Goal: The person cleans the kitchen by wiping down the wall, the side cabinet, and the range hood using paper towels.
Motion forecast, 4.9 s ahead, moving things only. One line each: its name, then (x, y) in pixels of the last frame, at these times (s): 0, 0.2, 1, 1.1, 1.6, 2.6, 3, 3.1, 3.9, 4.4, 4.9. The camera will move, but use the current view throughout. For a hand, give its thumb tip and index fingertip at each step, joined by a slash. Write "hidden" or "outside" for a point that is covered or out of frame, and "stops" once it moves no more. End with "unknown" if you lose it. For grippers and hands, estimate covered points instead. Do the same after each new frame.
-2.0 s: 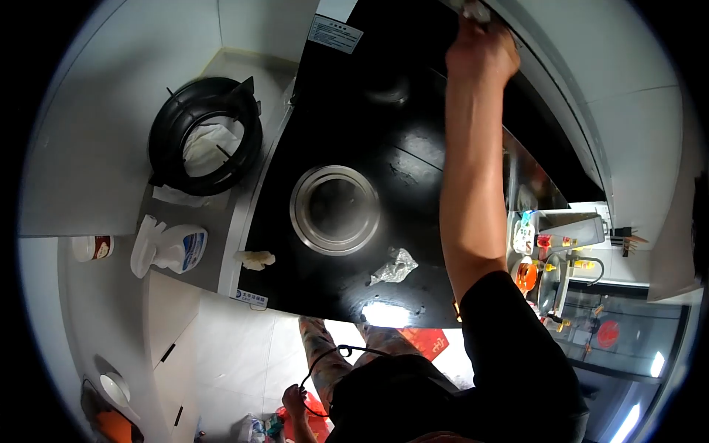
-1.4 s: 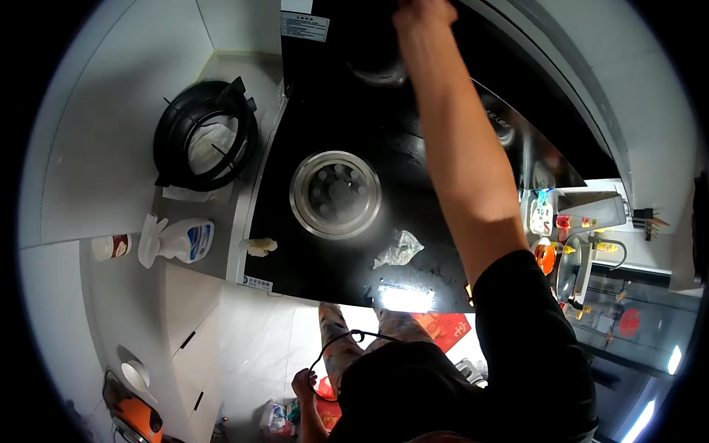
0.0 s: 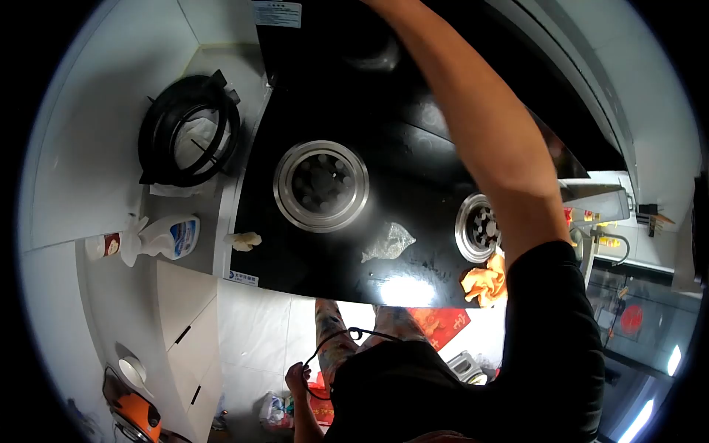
white paper towel: hidden outside outside (442, 14) (458, 7) (536, 63) outside hidden hidden hidden hidden
left hand: (300, 363)/(302, 361) (305, 363)/(308, 361) (313, 352)/(317, 351) (312, 347)/(316, 345) (306, 310)/(309, 302) (244, 297)/(246, 290) (230, 282)/(231, 269) (230, 280)/(228, 270) stops
right hand: outside outside outside (470, 25)/(458, 11) (479, 25)/(478, 19) (539, 75)/(541, 69) outside outside (413, 25)/(402, 21) (428, 33)/(429, 33) outside

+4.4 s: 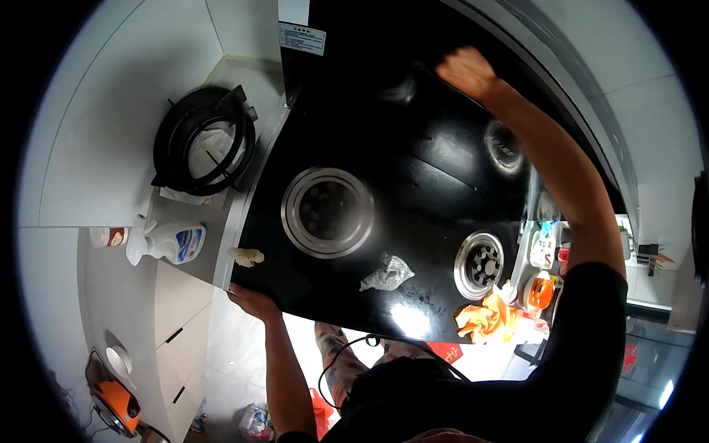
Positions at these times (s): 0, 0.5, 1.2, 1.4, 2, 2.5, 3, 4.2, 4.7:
white paper towel: hidden hidden hidden hidden (434, 44) (563, 158) (569, 326) (537, 352) (538, 357)
left hand: (230, 286)/(230, 283) (231, 287)/(231, 282) (231, 286)/(229, 285) (231, 286)/(229, 286) (233, 283)/(230, 285) (233, 283)/(229, 286) (240, 329)/(253, 322) (535, 352)/(534, 347) (540, 344)/(538, 338)
right hand: (446, 70)/(446, 71) (347, 28)/(349, 25) (444, 70)/(432, 64) (506, 102)/(496, 91) (461, 52)/(458, 52) (575, 162)/(574, 158) (573, 335)/(573, 322) (542, 354)/(540, 351) (549, 357)/(547, 353)

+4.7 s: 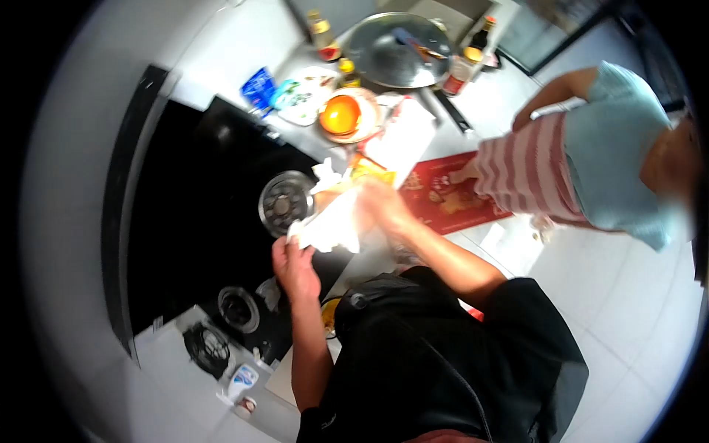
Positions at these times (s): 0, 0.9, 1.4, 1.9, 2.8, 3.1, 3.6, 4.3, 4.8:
white paper towel: (329, 225) (295, 226) (295, 263) (301, 255) (301, 259) (272, 283) (242, 277) (149, 181) (172, 125)
left hand: (294, 237)/(293, 232) (265, 262)/(270, 256) (285, 268)/(290, 256) (291, 264)/(294, 258) (298, 271)/(294, 251) (266, 274)/(278, 262) (228, 277)/(234, 265) (148, 192)/(149, 177) (179, 150)/(174, 129)
right hand: (359, 188)/(351, 188) (308, 208)/(304, 212) (289, 245)/(282, 247) (310, 215)/(306, 219) (305, 260)/(296, 245) (288, 302)/(277, 303) (271, 306)/(260, 296) (344, 205)/(340, 206) (359, 197)/(356, 197)

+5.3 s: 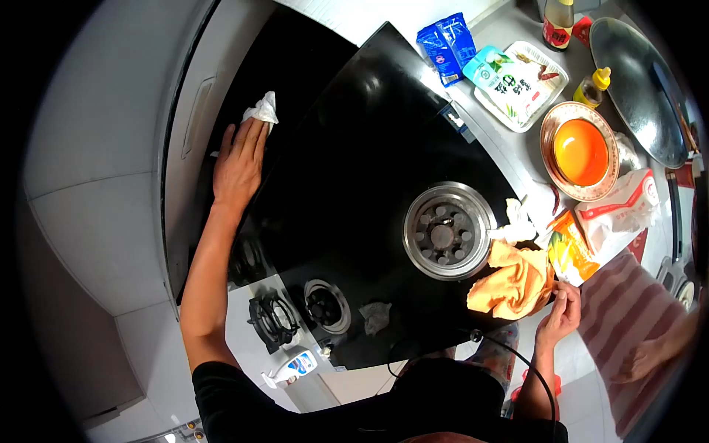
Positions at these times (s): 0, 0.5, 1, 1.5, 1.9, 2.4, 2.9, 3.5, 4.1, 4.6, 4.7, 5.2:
white paper towel: (261, 112) (281, 72) (320, 68) (258, 127) (303, 59) (298, 131) (255, 145) (265, 173) (325, 81) (252, 146) (241, 168) (217, 327)
left hand: (266, 144)/(267, 115) (319, 80)/(329, 50) (345, 90)/(360, 71) (252, 160)/(259, 135) (290, 94)/(304, 67) (273, 150)/(303, 134) (246, 177)/(253, 154) (250, 198)/(262, 180) (297, 108)/(316, 89) (239, 176)/(243, 154) (231, 194)/(232, 176) (236, 342)/(226, 331)
right hand: (564, 290)/(559, 286) (579, 287)/(575, 282) (578, 281)/(572, 277) (571, 278)/(565, 273) (567, 270)/(562, 264) (562, 274)/(556, 267) (552, 258)/(544, 251) (548, 273)/(540, 268) (565, 268)/(557, 264) (577, 295)/(568, 290) (579, 299)/(570, 294) (485, 367)/(478, 358)

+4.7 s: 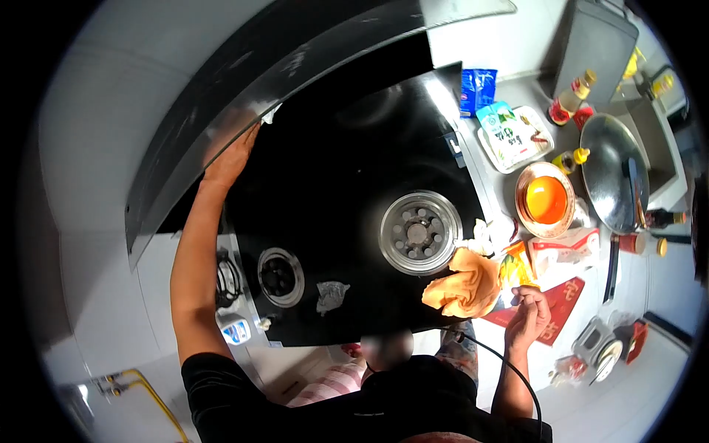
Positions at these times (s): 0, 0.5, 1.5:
white paper towel: (269, 114) (194, 262) (250, 420)
left hand: (248, 135)/(258, 118) (210, 283)/(204, 268) (255, 430)/(250, 419)
right hand: (529, 296)/(522, 292) (460, 331)/(451, 327) (293, 413)/(286, 406)

